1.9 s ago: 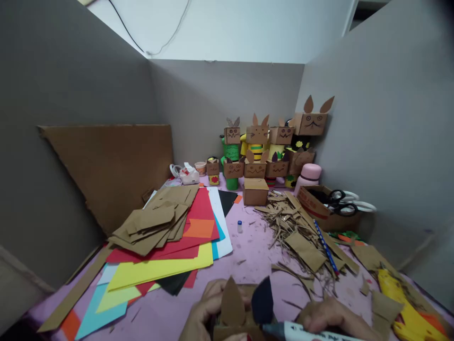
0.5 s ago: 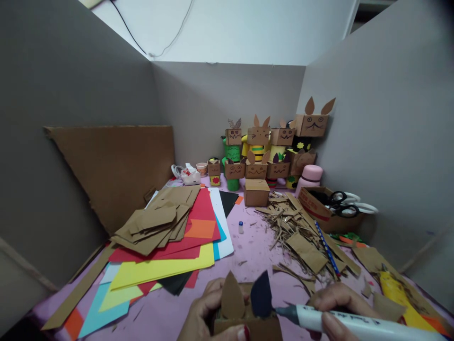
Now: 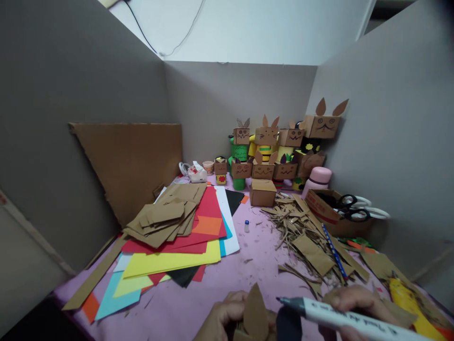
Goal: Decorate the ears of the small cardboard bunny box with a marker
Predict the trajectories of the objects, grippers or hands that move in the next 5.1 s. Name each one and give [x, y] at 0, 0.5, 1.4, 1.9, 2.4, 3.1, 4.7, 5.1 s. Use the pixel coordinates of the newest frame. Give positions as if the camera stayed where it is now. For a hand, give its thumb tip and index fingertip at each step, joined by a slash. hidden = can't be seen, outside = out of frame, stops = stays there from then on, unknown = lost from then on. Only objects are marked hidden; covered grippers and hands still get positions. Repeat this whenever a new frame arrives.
small cardboard bunny box: hidden [260, 331] [259, 321] [261, 326] [261, 322] [262, 321] [261, 326] [262, 322]
white marker with dark tip: hidden [360, 338] [310, 326] [312, 315] [307, 321] [299, 329] hidden [285, 331]

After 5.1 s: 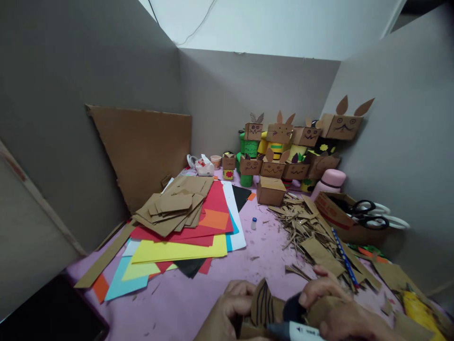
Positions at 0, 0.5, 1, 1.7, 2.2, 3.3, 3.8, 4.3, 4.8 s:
white marker with dark tip: [302, 332] [327, 318] [305, 327] [321, 313] [313, 317] [301, 324] [315, 316] [319, 316] [300, 327]
left hand: outside/[280, 333] outside/[281, 329] outside/[283, 338] outside/[285, 328] outside/[282, 329] outside outside/[282, 336] outside/[282, 336] outside
right hand: outside [319, 322]/[324, 316] [310, 337]/[313, 334] [317, 320]/[323, 316] [311, 324]/[312, 320] [325, 333]/[316, 334] [313, 325]/[319, 324] [315, 327]/[320, 320] [326, 336]/[322, 335]

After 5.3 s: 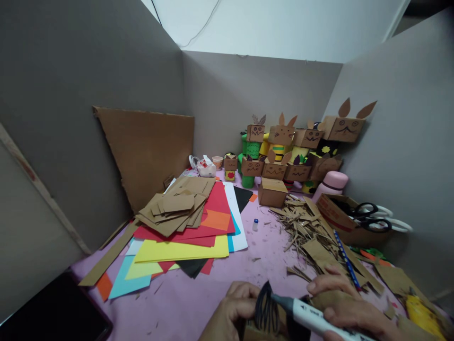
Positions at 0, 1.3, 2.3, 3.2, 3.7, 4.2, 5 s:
white marker with dark tip: [319, 320] [322, 320] [300, 330] [296, 338] [313, 327] [314, 329] [324, 322]
left hand: outside/[285, 334] outside outside outside outside/[280, 334] outside/[281, 335] outside
right hand: [322, 327]/[325, 325] [322, 336]/[323, 330] [325, 338]/[320, 340] [321, 333]/[306, 337] [327, 340]/[328, 337] [333, 340]/[334, 334] [326, 324]/[327, 315]

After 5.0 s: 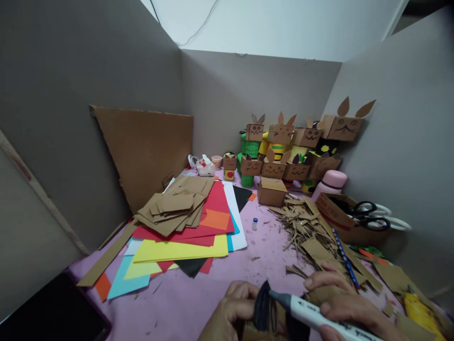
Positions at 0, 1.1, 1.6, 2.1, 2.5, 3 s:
white marker with dark tip: [323, 320] [317, 321] [296, 328] [299, 325] [302, 327] [299, 331]
right hand: [324, 323]/[325, 314] [320, 330]/[322, 326] outside outside/[311, 339] [319, 338]/[318, 337] outside

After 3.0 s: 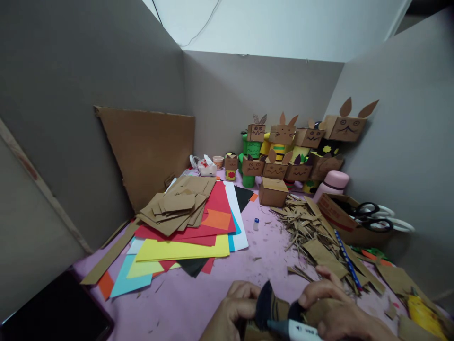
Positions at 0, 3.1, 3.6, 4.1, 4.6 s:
white marker with dark tip: [302, 332] [354, 323] [329, 329] [307, 335] [327, 336]
right hand: outside [340, 320]/[338, 315] unknown

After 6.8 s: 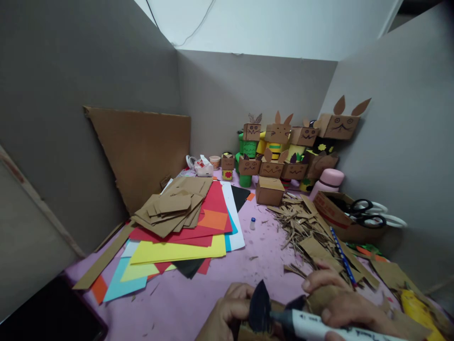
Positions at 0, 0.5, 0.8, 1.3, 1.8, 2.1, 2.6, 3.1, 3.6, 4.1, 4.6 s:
white marker with dark tip: [330, 330] [328, 329] [328, 328] [326, 327] [318, 328] [310, 331] [319, 325] [314, 331] [325, 330] stops
left hand: outside/[277, 340] outside/[279, 338] outside/[281, 336] outside/[280, 328] outside/[280, 335] outside/[278, 332] outside/[282, 340] outside/[281, 340] outside/[279, 335] stops

